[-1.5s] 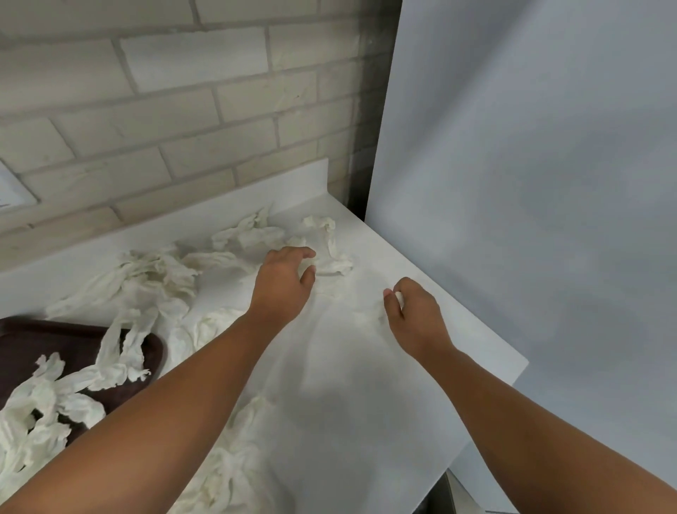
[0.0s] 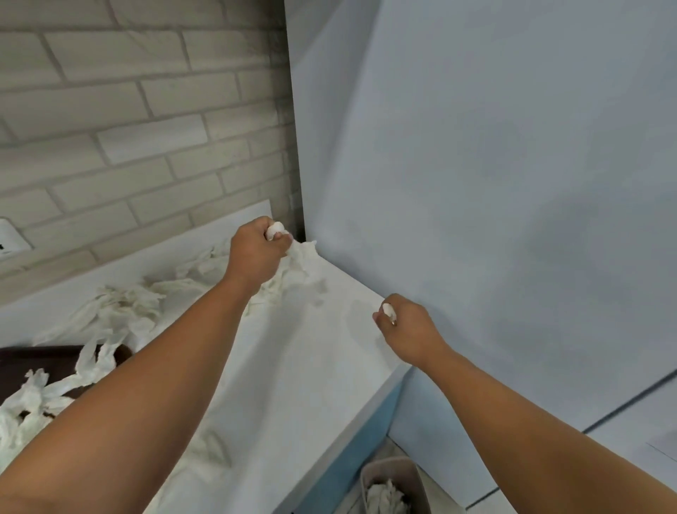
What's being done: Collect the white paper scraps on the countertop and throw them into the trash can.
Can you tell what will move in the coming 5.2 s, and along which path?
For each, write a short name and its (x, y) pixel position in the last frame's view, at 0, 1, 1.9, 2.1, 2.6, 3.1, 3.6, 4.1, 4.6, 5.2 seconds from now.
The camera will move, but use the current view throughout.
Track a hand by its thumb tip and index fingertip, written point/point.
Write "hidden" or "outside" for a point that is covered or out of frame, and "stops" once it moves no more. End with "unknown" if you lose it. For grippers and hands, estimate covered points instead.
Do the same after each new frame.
crumpled white paper scrap: (288, 242) (462, 452) (401, 499) (402, 499) (398, 491) hidden hidden hidden hidden hidden
small white paper scrap: (389, 312) (512, 478) (439, 509) (435, 505) (415, 505) hidden hidden hidden hidden hidden
left hand: (286, 237)/(280, 242) (444, 453)/(452, 450) (395, 498)/(397, 492) (402, 505)/(398, 489) (393, 493)/(389, 482) (393, 488)/(389, 476) (428, 463)/(423, 441) (436, 403)/(432, 370) (280, 354)/(278, 324) (129, 340)/(133, 321)
right hand: (378, 310)/(383, 315) (523, 477)/(504, 473) outside/(438, 507) (436, 510)/(434, 501) (414, 508)/(415, 497) (412, 505)/(418, 497) (451, 482)/(456, 457) (468, 415)/(467, 379) (328, 366)/(327, 332) (177, 332)/(177, 316)

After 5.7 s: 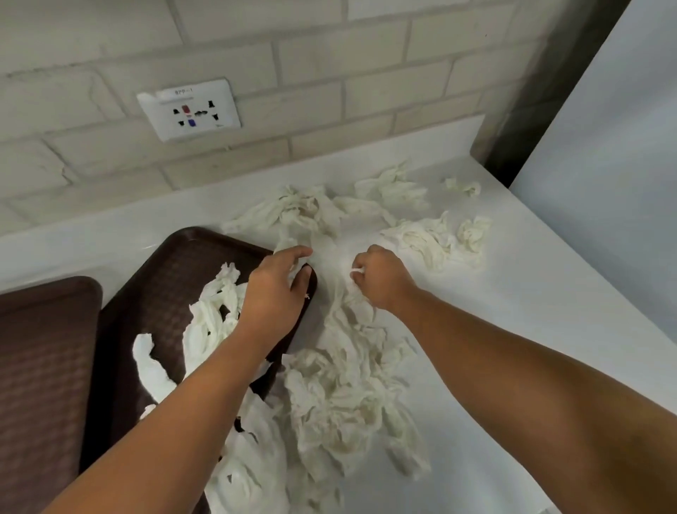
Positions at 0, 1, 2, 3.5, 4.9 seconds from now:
long white paper scrap: (320, 263) (344, 314) outside (493, 494) hidden
small white paper wad: (355, 274) (453, 304) outside outside hidden
left hand: (305, 268)/(311, 250) (342, 278)/(349, 281) outside (495, 492)/(485, 475) (580, 509)/(577, 481)
right hand: (354, 270)/(357, 269) (451, 305)/(447, 311) outside outside outside/(608, 512)

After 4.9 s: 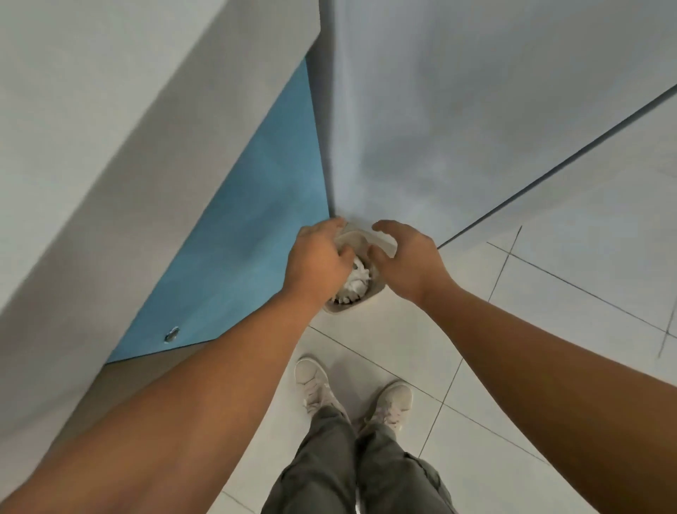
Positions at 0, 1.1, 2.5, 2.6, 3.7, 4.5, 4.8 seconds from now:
small curled white paper scrap: outside outside outside outside hidden (360, 242) (338, 264)
crumpled white paper piece: outside outside outside outside hidden (455, 204) (408, 236)

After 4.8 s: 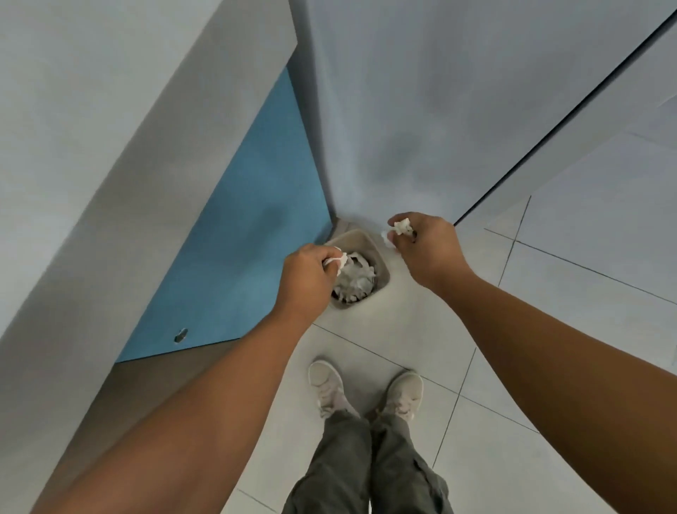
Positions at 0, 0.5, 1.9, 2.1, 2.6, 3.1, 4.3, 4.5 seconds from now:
small curled white paper scrap: (336, 262) (347, 278) hidden hidden hidden hidden hidden hidden
crumpled white paper piece: (399, 230) (391, 266) hidden hidden hidden hidden hidden hidden
left hand: (334, 262)/(340, 255) (343, 279)/(347, 276) (334, 268)/(336, 253) (337, 252)/(342, 233) (339, 150)/(321, 83) unknown
right hand: (392, 231)/(389, 224) (385, 265)/(390, 269) (362, 276)/(365, 257) (370, 262)/(376, 240) (379, 158)/(395, 94) unknown

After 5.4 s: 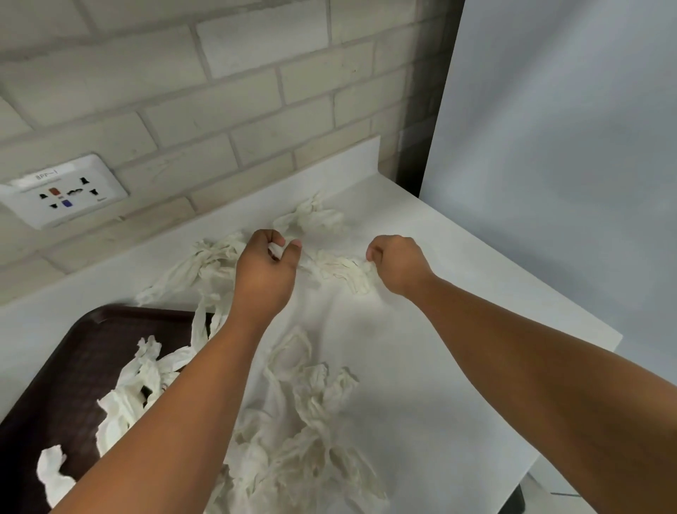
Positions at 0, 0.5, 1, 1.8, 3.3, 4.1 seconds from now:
narrow white paper strip: (281, 252) (277, 267) (347, 268) outside (484, 493) hidden
wide white paper scrap: (352, 271) (357, 276) (423, 276) outside hidden (491, 471)
left hand: (295, 237)/(285, 245) (291, 250)/(283, 259) (361, 251)/(358, 255) outside (490, 466)/(493, 480) (480, 456)/(482, 459)
right hand: (379, 255)/(370, 262) (376, 249)/(376, 251) (471, 233)/(451, 240) outside (526, 490)/outside (494, 477)/(495, 462)

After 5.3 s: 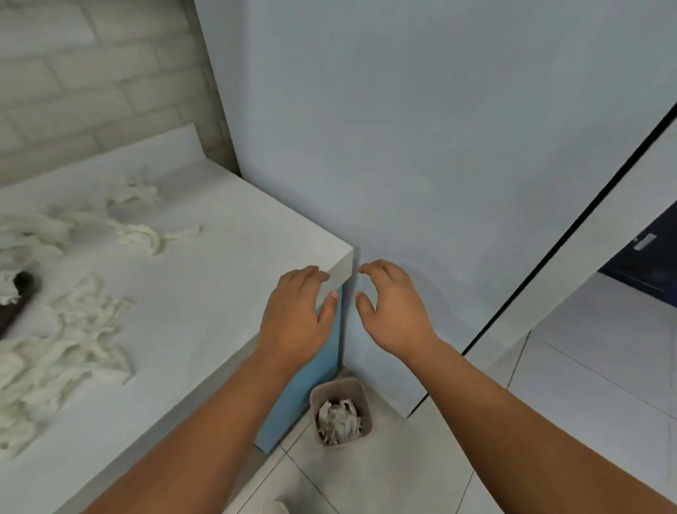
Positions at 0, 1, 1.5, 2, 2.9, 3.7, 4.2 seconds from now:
twisted white paper strip: (140, 237) (140, 237) (129, 220) (144, 196) (210, 225) (248, 223) (360, 313)
torn white paper scrap: hidden hidden hidden (157, 227) (163, 239) (171, 243) (298, 314)
left hand: (332, 293)/(324, 277) (118, 253)/(112, 237) (106, 243)/(102, 227) (133, 226)/(125, 202) (152, 239)/(153, 235) (173, 214)/(170, 240) (302, 306)/(304, 305)
right hand: (360, 292)/(361, 269) (136, 247)/(150, 232) (156, 215)/(147, 213) (170, 180)/(178, 198) (207, 208)/(208, 216) (248, 207)/(240, 223) (361, 305)/(354, 317)

